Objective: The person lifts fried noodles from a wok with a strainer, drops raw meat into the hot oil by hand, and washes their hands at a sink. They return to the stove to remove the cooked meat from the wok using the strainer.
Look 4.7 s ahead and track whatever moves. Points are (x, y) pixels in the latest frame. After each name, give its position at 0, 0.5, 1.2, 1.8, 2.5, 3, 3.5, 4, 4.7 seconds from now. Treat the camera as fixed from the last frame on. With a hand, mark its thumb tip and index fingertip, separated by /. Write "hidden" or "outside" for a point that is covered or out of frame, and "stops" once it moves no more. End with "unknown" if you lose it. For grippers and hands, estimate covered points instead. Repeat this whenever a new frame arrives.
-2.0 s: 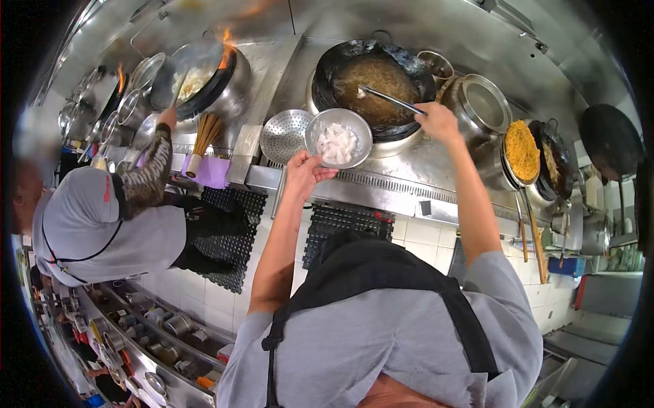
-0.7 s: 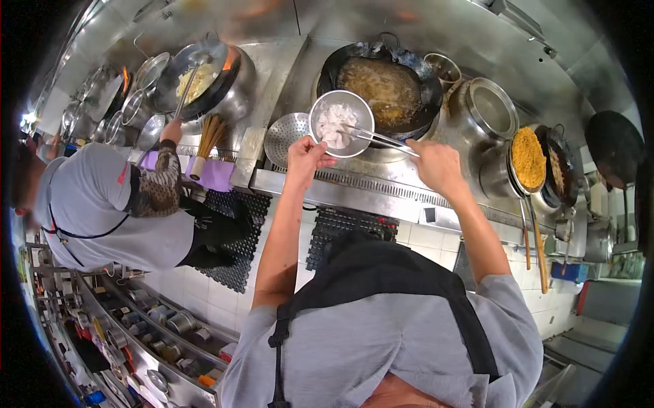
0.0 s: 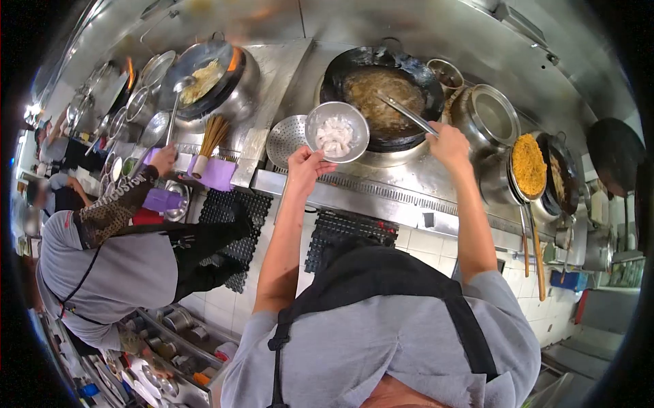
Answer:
small steel bowl: (337, 132) (331, 127) (346, 119) (338, 118) (337, 116) (338, 126) (343, 116) (343, 114) (341, 107)
metal tongs: (408, 113) (404, 110) (395, 135) (442, 111) (426, 97) (440, 115) (402, 127) (376, 129) (418, 124)
white battered meat pieces: (334, 137) (327, 132) (340, 122) (336, 124) (334, 122) (338, 132) (340, 122) (341, 118) (338, 114)
left hand: (321, 150)/(321, 154) (318, 146)/(320, 146) (329, 139)/(330, 141) (324, 135)/(323, 138) (322, 131)/(320, 137) (321, 144)/(321, 146) (327, 134)/(328, 137) (323, 130)/(325, 132) (328, 121)/(326, 127)
right hand: (431, 137)/(432, 126) (442, 139)/(439, 124) (427, 152)/(425, 137) (460, 132)/(463, 124) (452, 123)/(450, 113) (463, 125)/(464, 119) (431, 147)/(428, 131) (412, 151)/(410, 135) (439, 149)/(439, 137)

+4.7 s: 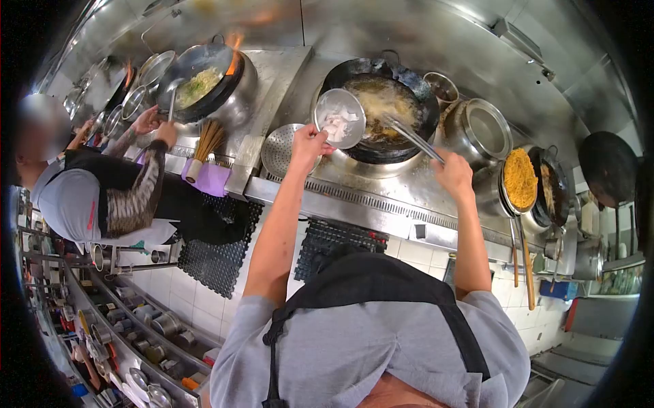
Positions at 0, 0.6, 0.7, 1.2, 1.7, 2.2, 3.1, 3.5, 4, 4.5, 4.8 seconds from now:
small steel bowl: (339, 118) (338, 106) (342, 107) (339, 113) (350, 112) (338, 117) (344, 97) (354, 100) (356, 92) (334, 75) (303, 129)
metal tongs: (414, 139) (413, 146) (419, 144) (404, 102) (397, 117) (388, 102) (391, 120) (391, 114) (391, 114) (381, 110) (385, 93)
white battered meat pieces: (336, 125) (331, 111) (334, 110) (334, 123) (341, 120) (334, 128) (333, 101) (347, 106) (346, 115) (381, 109) (381, 109)
left hand: (326, 132)/(324, 138) (327, 118)/(323, 124) (330, 119)/(325, 125) (326, 123)/(322, 127) (334, 124)/(331, 128) (322, 127)/(322, 130) (325, 102)/(321, 101) (329, 98)/(333, 96) (330, 92)/(336, 88) (311, 85)/(311, 83) (286, 151)/(286, 155)
right hand: (434, 164)/(434, 151) (435, 167)/(435, 157) (438, 165)/(437, 155) (428, 125)/(425, 115) (421, 131)/(418, 119) (412, 112)/(410, 105) (413, 137)/(412, 130) (423, 129)/(421, 127) (419, 132)/(417, 128) (408, 126)/(406, 123) (411, 107)/(412, 105)

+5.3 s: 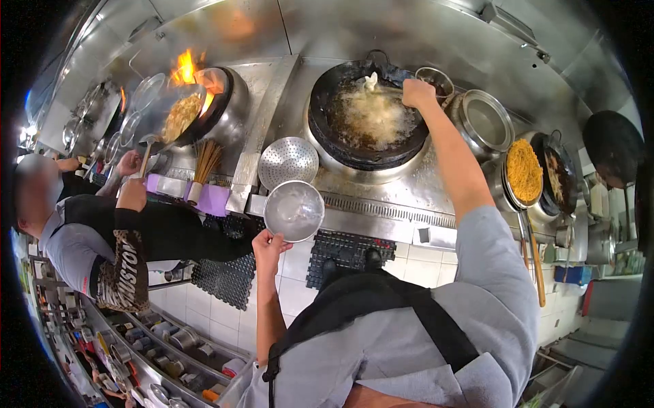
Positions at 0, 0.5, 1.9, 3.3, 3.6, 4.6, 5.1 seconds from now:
small steel bowl: (294, 211) (299, 212) (307, 236) (326, 264) (327, 290) (402, 309) (450, 319)
metal tongs: (389, 86) (374, 116) (432, 139) (404, 123) (463, 199) (582, 265) (579, 239)
left hand: (280, 233)/(280, 239) (283, 235)/(283, 239) (290, 254)/(289, 258) (314, 287)/(314, 289) (314, 308)/(311, 311) (393, 328)/(392, 326) (444, 341)/(444, 344)
right hand: (409, 97)/(411, 92) (401, 129)/(403, 127) (461, 152)/(461, 148) (430, 139)/(431, 134) (469, 224)/(474, 217) (582, 280)/(583, 278) (572, 249)/(571, 250)

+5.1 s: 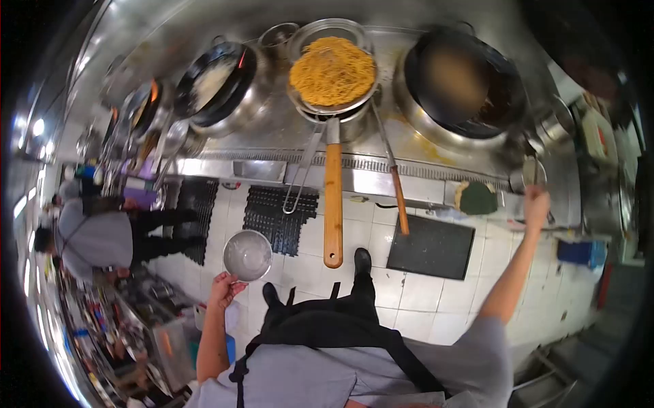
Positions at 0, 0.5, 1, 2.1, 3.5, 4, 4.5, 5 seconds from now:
small steel bowl: (247, 255) (243, 275) (228, 325) (180, 351) (162, 348) (151, 342) (167, 319) (170, 278)
mesh strainer with metal handle: (332, 78) (332, 78) (313, 55) (134, 329) (114, 337) (107, 316) (140, 264) (173, 80)
fried yellow noodles: (332, 71) (332, 71) (299, 55) (125, 340) (118, 344) stops
left hand: (235, 277)/(231, 278) (235, 298)/(235, 296) (231, 338)/(231, 339) (188, 359)/(189, 360) (165, 354)/(166, 354) (155, 351)/(157, 350) (168, 332)/(168, 331) (168, 293)/(168, 292)
right hand: (521, 191)/(522, 193) (299, 210)/(296, 195) (314, 173)/(314, 171) (138, 323)/(139, 325) (118, 329)/(117, 329) (117, 313)/(117, 313) (137, 289)/(139, 284) (160, 137)/(161, 125)

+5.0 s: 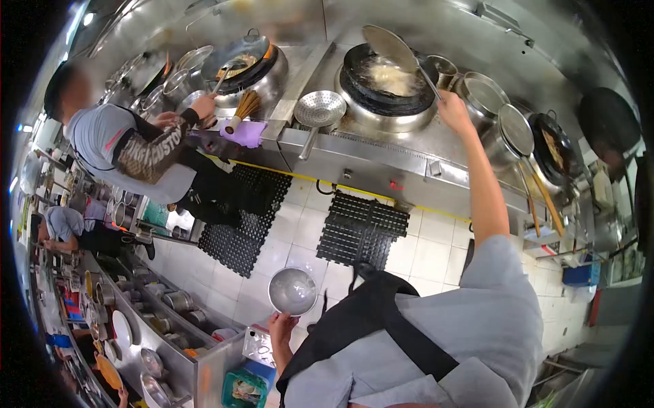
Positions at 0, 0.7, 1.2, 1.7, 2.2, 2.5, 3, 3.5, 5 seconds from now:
small steel bowl: (292, 292) (305, 305) (269, 356) (213, 398) (180, 380) (174, 375) (187, 372) (324, 358) (520, 312)
mesh strainer with metal handle: (390, 49) (391, 78) (397, 78) stops
small steel bowl: (152, 363) (152, 363) (152, 363) (152, 363) (153, 360) (172, 372) (185, 370) (326, 355) (518, 309)
pink raw meat: (154, 363) (154, 363) (154, 363) (154, 363) (156, 361) (176, 370) (190, 369) (326, 359) (507, 305)
left hand: (286, 314)/(285, 314) (305, 325)/(305, 323) (283, 365)/(285, 368) (235, 402)/(235, 403) (201, 387)/(202, 388) (190, 383)/(191, 383) (199, 381)/(198, 378) (317, 369)/(314, 366) (503, 314)/(502, 315)
right hand: (439, 103)/(437, 91) (427, 119)/(430, 111) (311, 276)/(304, 271) (184, 348)/(185, 345) (153, 352)/(155, 351) (150, 348)/(155, 347) (353, 306)/(359, 309) (430, 370)/(434, 364) (509, 304)/(508, 294)

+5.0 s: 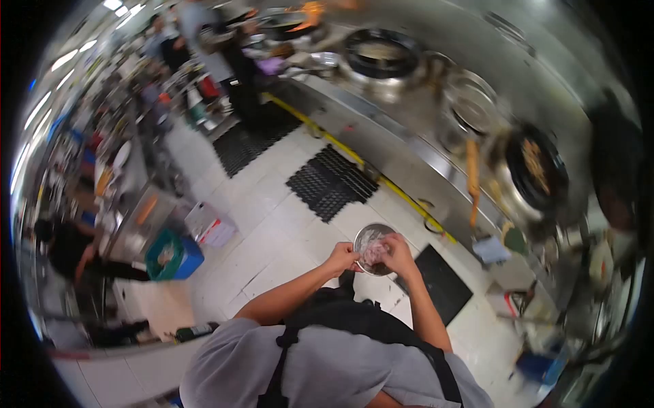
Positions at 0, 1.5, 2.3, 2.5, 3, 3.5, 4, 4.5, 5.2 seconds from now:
small steel bowl: (375, 250) (127, 173) (112, 172) (112, 172) hidden hidden hidden hidden hidden
small steel bowl: (376, 248) (126, 171) (110, 171) (110, 171) hidden hidden hidden hidden hidden
pink raw meat: (376, 250) (195, 149) (136, 181) (145, 189) (192, 225) (324, 258) (469, 275) (492, 276) (533, 228)
left hand: (364, 254)/(364, 257) (129, 177)/(132, 177) (147, 180)/(150, 179) (136, 180)/(135, 178) (203, 210)/(213, 214) (346, 290)/(350, 291) (463, 270)/(471, 270) (497, 273)/(496, 276) (527, 228)/(526, 225)
right hand: (381, 254)/(384, 240) (200, 148)/(200, 152) (138, 179)/(141, 178) (141, 170)/(139, 175) (210, 217)/(213, 211) (356, 295)/(354, 280) (470, 269)/(462, 271) (501, 277)/(502, 274) (537, 234)/(537, 226)

